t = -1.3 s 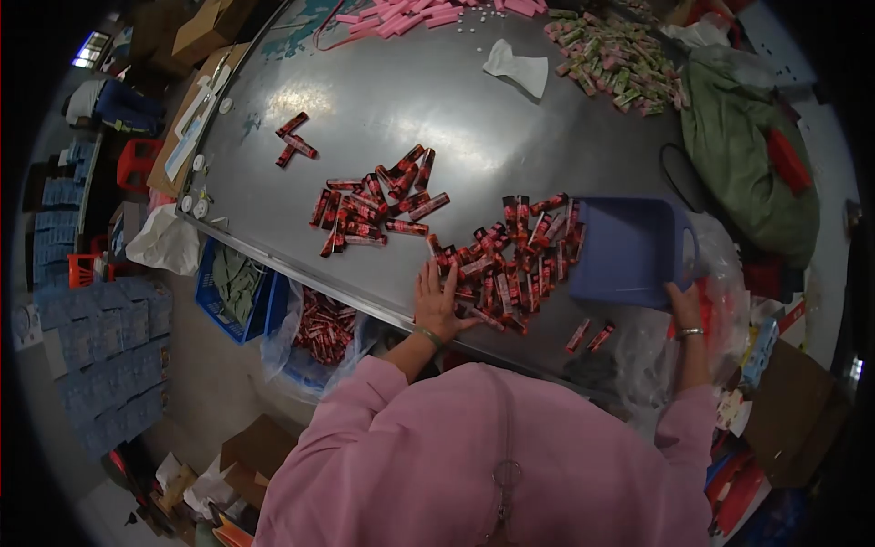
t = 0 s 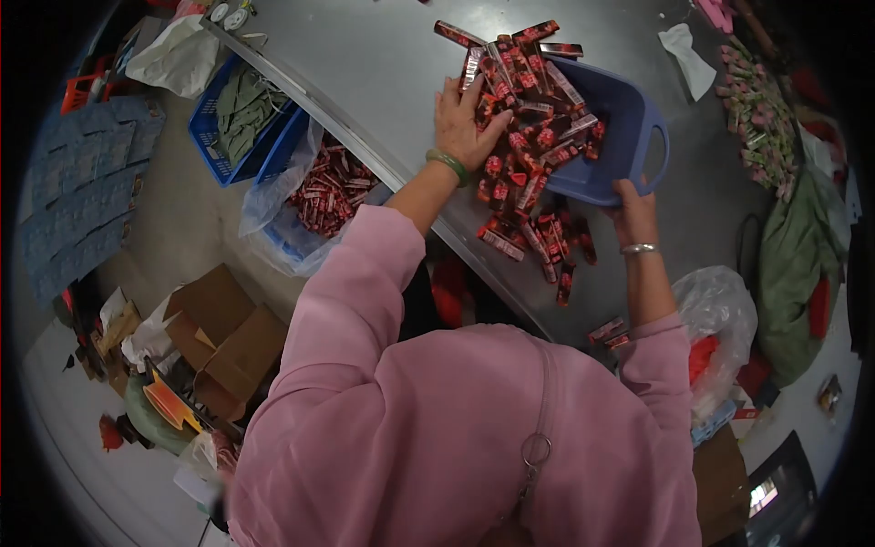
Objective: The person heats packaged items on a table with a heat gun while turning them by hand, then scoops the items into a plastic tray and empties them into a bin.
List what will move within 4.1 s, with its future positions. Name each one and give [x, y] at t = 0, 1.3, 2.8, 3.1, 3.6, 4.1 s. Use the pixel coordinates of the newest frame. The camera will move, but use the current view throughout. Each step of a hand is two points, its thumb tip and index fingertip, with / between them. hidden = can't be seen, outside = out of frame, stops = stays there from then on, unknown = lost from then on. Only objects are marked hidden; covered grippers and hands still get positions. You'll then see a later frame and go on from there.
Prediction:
blue plastic tray: [602, 134] [550, 131] hidden hidden hidden hidden
left hand: [510, 116]/[478, 76] [535, 148]/[456, 86] unknown
right hand: [617, 181]/[617, 166] [623, 215]/[619, 189] unknown

